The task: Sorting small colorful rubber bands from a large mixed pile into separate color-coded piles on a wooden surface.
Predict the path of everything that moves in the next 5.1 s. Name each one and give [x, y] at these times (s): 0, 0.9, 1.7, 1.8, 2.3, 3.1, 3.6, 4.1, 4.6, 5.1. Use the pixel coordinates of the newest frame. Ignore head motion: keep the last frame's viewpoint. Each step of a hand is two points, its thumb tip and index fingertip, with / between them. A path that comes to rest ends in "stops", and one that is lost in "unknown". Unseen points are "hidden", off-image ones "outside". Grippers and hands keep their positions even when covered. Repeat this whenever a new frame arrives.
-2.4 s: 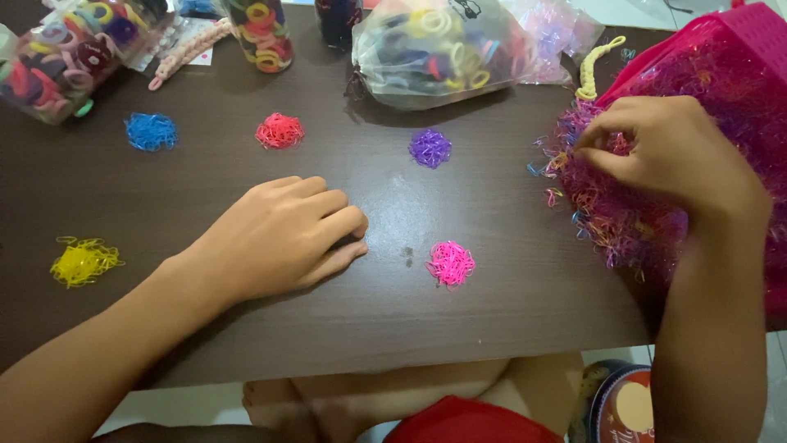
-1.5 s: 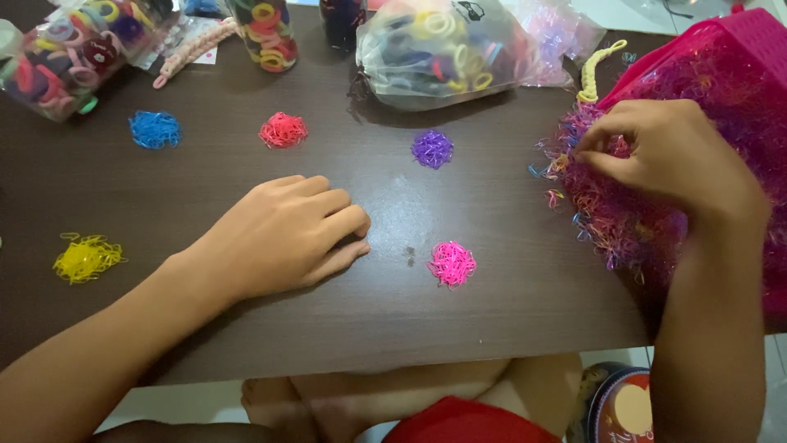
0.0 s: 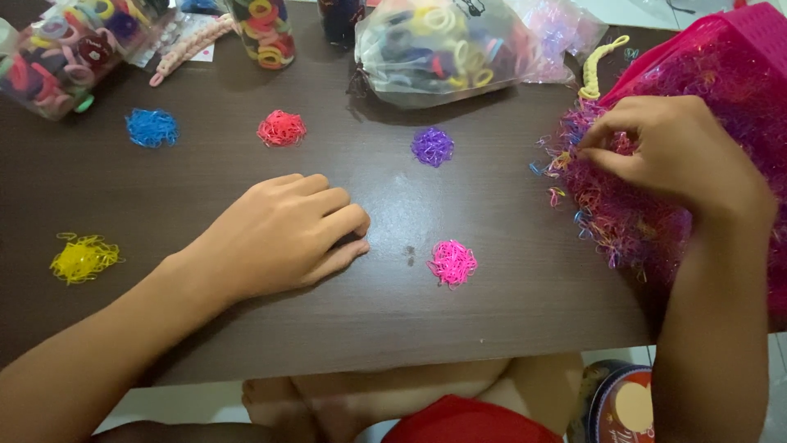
small purple rubber band: hidden hidden hidden hidden hidden hidden hidden hidden [560, 132] [488, 154]
right hand: [596, 160]/[587, 143] [606, 141]/[584, 125] [593, 154]/[587, 139] [596, 151]/[584, 135] [590, 166]/[586, 147] [592, 175]/[580, 143] [591, 167]/[583, 153] [587, 174]/[579, 154] [573, 131]/[570, 125] [502, 157]/[498, 151]

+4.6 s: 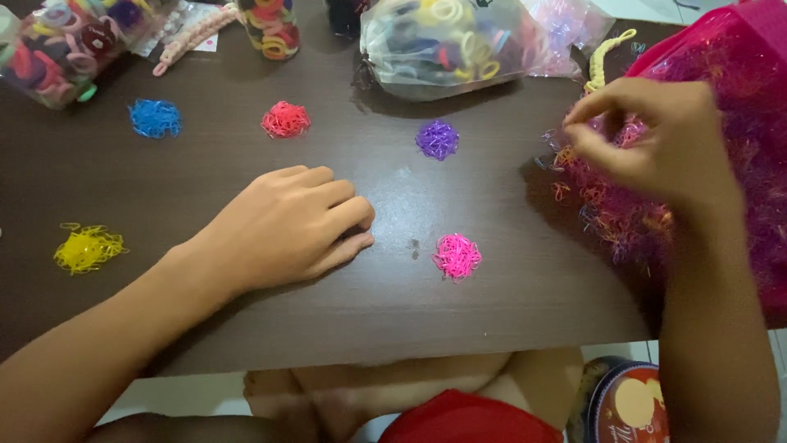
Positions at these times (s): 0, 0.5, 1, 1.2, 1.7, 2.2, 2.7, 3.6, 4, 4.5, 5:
small purple rubber band: [564, 128] [493, 149] [456, 145] hidden hidden hidden hidden hidden hidden hidden hidden
right hand: [577, 127]/[575, 121] [506, 152]/[503, 146] [477, 165]/[466, 151] [479, 170]/[469, 151] [480, 172]/[472, 151] [485, 167]/[479, 147] [484, 170]/[479, 151] [486, 173]/[478, 155] stops

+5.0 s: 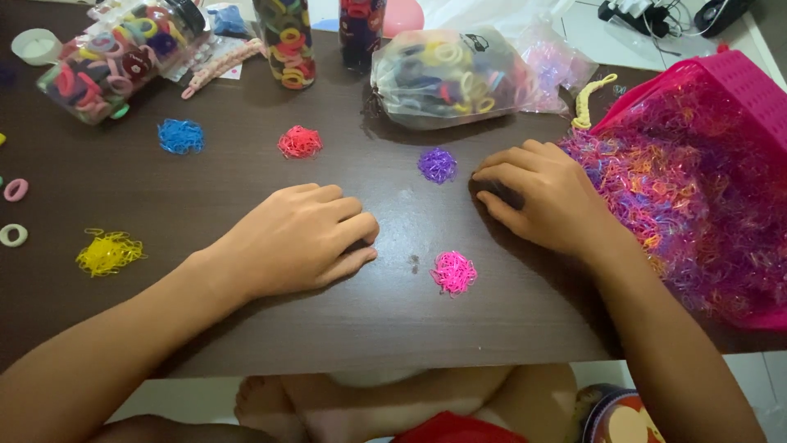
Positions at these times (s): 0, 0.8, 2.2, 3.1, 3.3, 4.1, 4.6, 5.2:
small pink rubber band: hidden hidden hidden hidden [544, 160] [468, 252] hidden hidden
right hand: [486, 197]/[480, 182] [487, 198]/[478, 183] [563, 157]/[551, 139] [554, 166]/[559, 154] [553, 165]/[556, 157] [487, 250]/[471, 247] [489, 252]/[481, 244] [587, 170]/[579, 159]

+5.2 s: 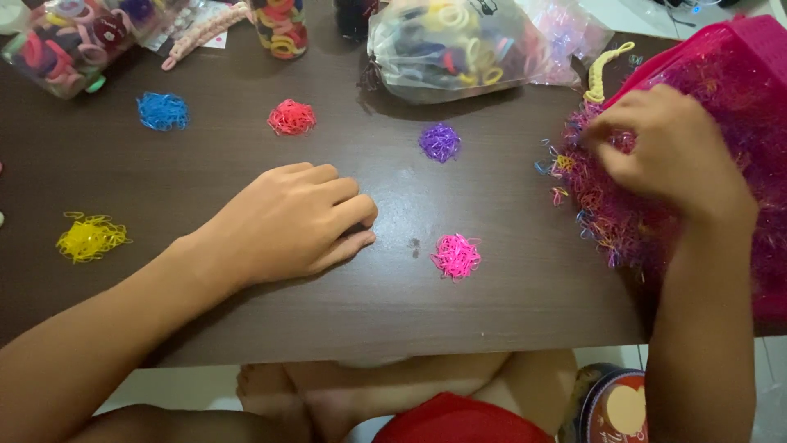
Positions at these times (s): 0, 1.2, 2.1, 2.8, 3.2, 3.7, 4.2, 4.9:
small yellow rubber band: [562, 162] [562, 155] [420, 226] [199, 212] [61, 204] hidden hidden hidden
left hand: [367, 232]/[358, 219] [368, 234]/[358, 221] [396, 233]/[403, 197] [320, 219]/[311, 210] [45, 203]/[34, 197] [96, 242]/[70, 196] [133, 225]/[102, 177] [435, 241]/[432, 225]
right hand: [598, 149]/[590, 137] [577, 161]/[575, 143] [428, 233]/[427, 225] [434, 241]/[421, 225] [429, 259]/[429, 241] [434, 254]/[432, 236] [582, 109]/[576, 113] [556, 181]/[549, 167]

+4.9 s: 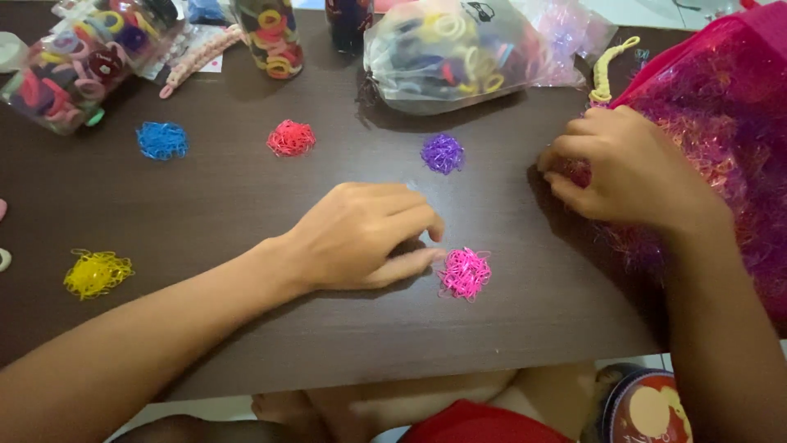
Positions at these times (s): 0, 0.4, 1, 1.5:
small blue rubber band: [541, 170] [541, 149] [427, 228] [152, 101]
left hand: [433, 253]/[428, 237] [427, 243]/[425, 226] [435, 225]/[412, 227] [141, 89]/[125, 68]
right hand: [560, 181]/[552, 166] [555, 151]/[548, 131] [445, 219]/[450, 205] [532, 138]/[532, 123]

